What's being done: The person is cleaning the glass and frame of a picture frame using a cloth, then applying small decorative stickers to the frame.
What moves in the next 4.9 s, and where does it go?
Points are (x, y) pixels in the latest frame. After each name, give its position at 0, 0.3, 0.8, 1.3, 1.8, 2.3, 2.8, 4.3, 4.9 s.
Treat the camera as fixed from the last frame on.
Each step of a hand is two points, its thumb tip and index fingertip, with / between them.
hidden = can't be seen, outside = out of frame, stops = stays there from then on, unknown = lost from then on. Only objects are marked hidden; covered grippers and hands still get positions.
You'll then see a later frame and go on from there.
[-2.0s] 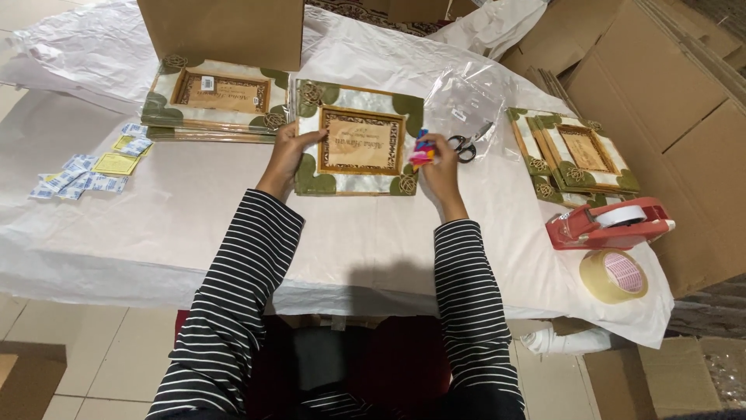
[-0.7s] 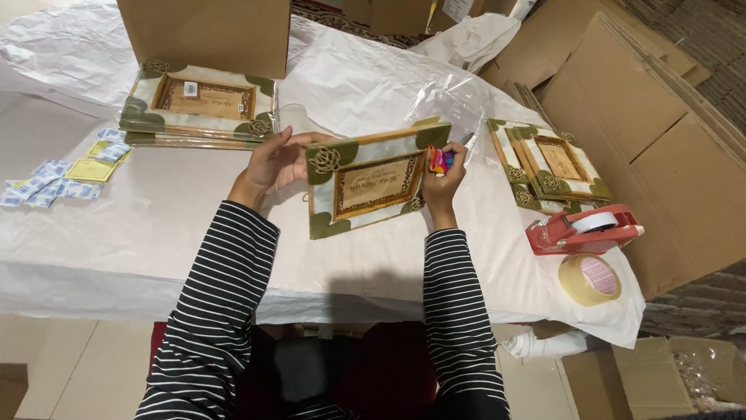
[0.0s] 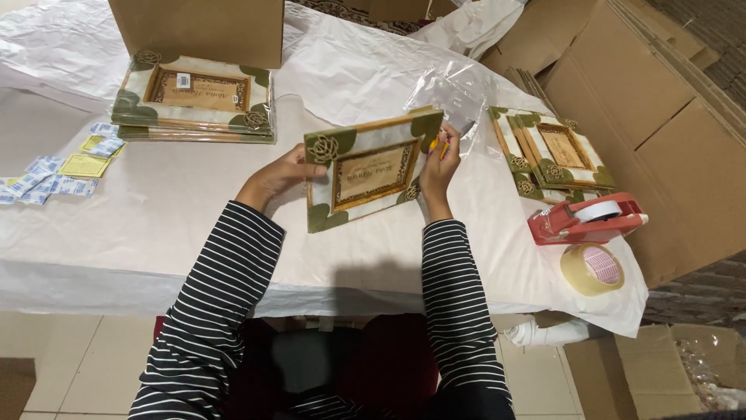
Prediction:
green and pearl picture frame: (372, 173) (355, 164) (334, 143) (343, 146) (356, 152) (358, 175) (353, 191) (359, 157) (330, 117)
multicolored cleaning cloth: (439, 142) (435, 146) (396, 158) (406, 148) (408, 153) (408, 148) (393, 162) (384, 160) (405, 152)
left hand: (328, 174)/(331, 149) (326, 127)/(330, 130) (296, 115)/(297, 115) (302, 118)/(303, 111) (297, 121)/(321, 118) (321, 139)/(342, 138) (331, 167)/(335, 166) (329, 147)/(327, 138) (309, 126)/(293, 114)
right hand: (446, 133)/(441, 126) (448, 133)/(446, 133) (391, 148)/(399, 146) (392, 146)/(403, 141) (391, 150)/(402, 140) (395, 147)/(400, 131) (388, 162)/(390, 154) (384, 161)/(380, 154) (411, 147)/(409, 144)

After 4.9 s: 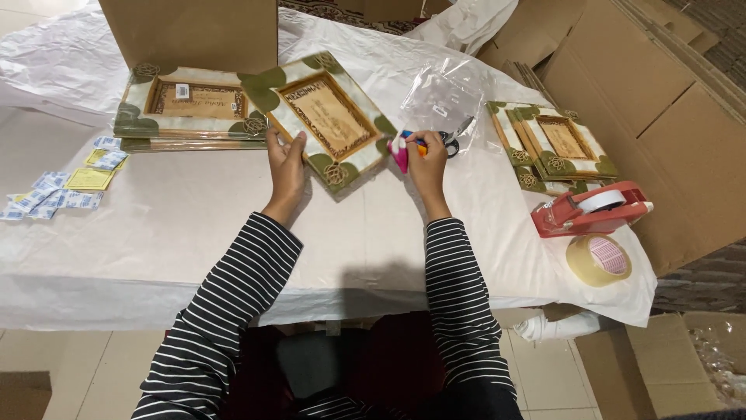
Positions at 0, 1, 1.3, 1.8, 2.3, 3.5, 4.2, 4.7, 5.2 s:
green and pearl picture frame: (328, 118) (376, 107) (388, 114) (356, 139) (349, 146) stops
multicolored cleaning cloth: (404, 149) (413, 174) (416, 182) (430, 157) (411, 181) (319, 183) (393, 153) (388, 165) (386, 165)
left hand: (308, 128)/(292, 117) (350, 160)/(337, 152) (350, 166)/(339, 162) (323, 133)/(304, 118) (314, 130)/(297, 125) (312, 134)/(295, 129) (312, 137)/(287, 131) (314, 138)/(281, 129) (316, 134)/(289, 123)
right hand: (410, 144)/(408, 142) (428, 135)/(445, 126) (455, 139)/(457, 135) (426, 136)/(425, 135) (398, 153)/(394, 161) (330, 185)/(327, 179) (407, 153)/(411, 166) (401, 152)/(407, 167) (402, 149)/(407, 168)

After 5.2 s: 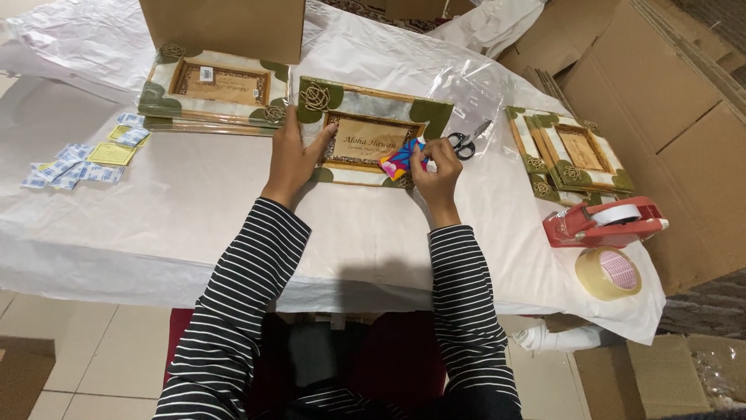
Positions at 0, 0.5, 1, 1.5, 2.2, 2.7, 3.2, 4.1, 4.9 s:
green and pearl picture frame: (369, 136) (372, 138) (378, 142) (380, 135) (388, 142) (392, 138) (392, 138) (397, 131) (411, 148)
multicolored cleaning cloth: (403, 160) (400, 160) (402, 159) (402, 161) (403, 162) (406, 160) (406, 161) (399, 165) (379, 198)
left hand: (338, 124)/(311, 111) (345, 127)/(327, 118) (337, 121)/(335, 115) (338, 124)/(327, 148) (362, 145)/(353, 155) (353, 143)/(352, 150) (349, 143)/(353, 142) (349, 148)/(336, 150) (370, 173)/(361, 168)
right hand: (420, 145)/(424, 164) (414, 143)/(421, 162) (416, 143)/(423, 162) (417, 143)/(423, 162) (417, 143)/(424, 162) (417, 143)/(426, 161) (418, 143)/(426, 160) (412, 146)/(418, 163) (406, 148)/(410, 155)

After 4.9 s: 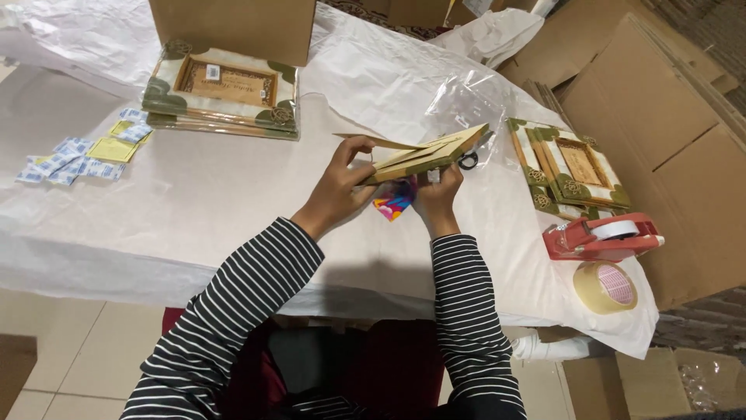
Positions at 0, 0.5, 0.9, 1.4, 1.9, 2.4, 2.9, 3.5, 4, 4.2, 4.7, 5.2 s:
green and pearl picture frame: (422, 157) (417, 155) (420, 154) (417, 154) (422, 153) (418, 153) (419, 149) (411, 152) (372, 105) (370, 100) (403, 144) (412, 132)
left hand: (381, 180)/(373, 175) (380, 183)/(367, 177) (383, 198)/(374, 190) (387, 217)/(381, 195) (393, 225)/(389, 198) (381, 201)/(377, 189) (378, 202)/(381, 192) (374, 166)/(370, 149) (331, 135)/(324, 128) (328, 131)/(322, 122) (367, 170)/(361, 152) (351, 154)/(324, 124)
right hand: (416, 156)/(420, 164) (414, 155)/(425, 144) (415, 157)/(427, 141) (411, 162)/(418, 145) (416, 177)/(418, 160) (417, 160)/(415, 145) (425, 176)/(418, 152) (376, 160)/(386, 139) (437, 139)/(457, 141) (392, 153)/(384, 150) (413, 145)/(428, 135) (420, 140)/(440, 134)

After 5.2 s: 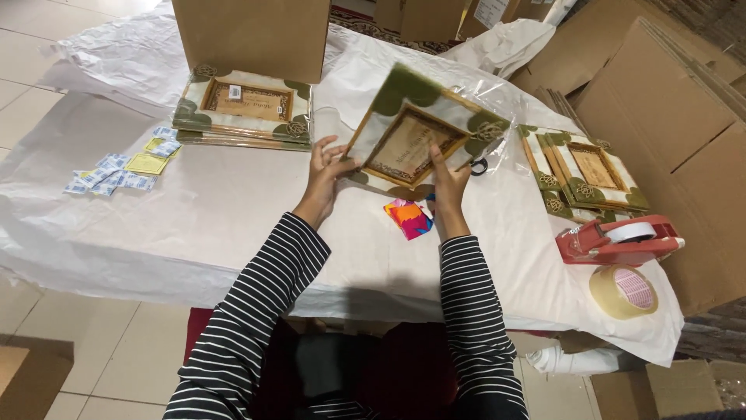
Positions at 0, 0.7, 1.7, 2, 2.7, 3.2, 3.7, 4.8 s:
green and pearl picture frame: (417, 140) (401, 137) (397, 133) (400, 135) (399, 135) (394, 130) (376, 132) (393, 150)
multicolored cleaning cloth: (409, 217) (409, 217) (444, 200) (490, 155) (427, 153) (433, 166) (427, 177) (448, 168)
left hand: (360, 161)/(336, 136) (364, 151)/(362, 145) (363, 148)/(361, 151) (365, 148)/(365, 145) (369, 151)/(359, 142) (370, 172)/(360, 143) (355, 169)/(344, 136) (354, 181)/(355, 165)
right hand: (425, 147)/(446, 141) (413, 140)/(415, 153) (447, 200)/(453, 193) (486, 156)/(500, 151) (417, 165)/(418, 162) (426, 163)/(437, 153) (406, 181)/(422, 171) (425, 158)/(430, 153)

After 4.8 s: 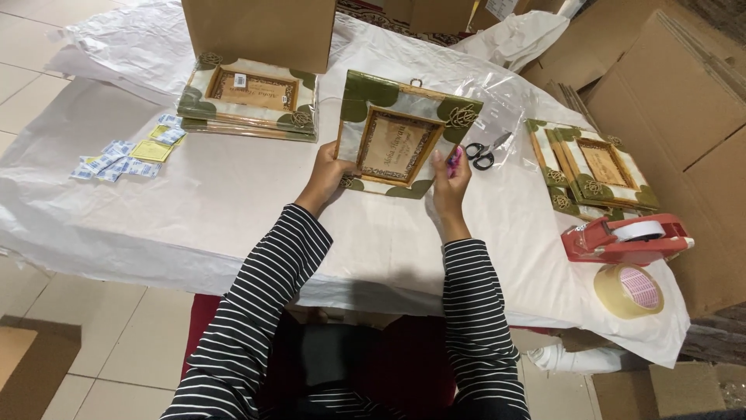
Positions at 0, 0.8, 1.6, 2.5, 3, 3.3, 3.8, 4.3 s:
multicolored cleaning cloth: (455, 160) (449, 158) (477, 112) (426, 80) (427, 85) (444, 83) (384, 84) (463, 73)
left hand: (360, 172)/(361, 156) (361, 171)/(362, 155) (363, 173)/(365, 149) (361, 173)/(363, 152) (361, 168)/(362, 150) (357, 165)/(359, 148) (364, 161)/(364, 145) (369, 155)/(367, 138)
right hand: (432, 149)/(437, 145) (448, 151)/(448, 162) (464, 109)/(498, 98) (420, 54)/(432, 67) (416, 68)/(424, 82) (431, 65)/(437, 76) (378, 69)/(395, 79) (467, 41)/(468, 66)

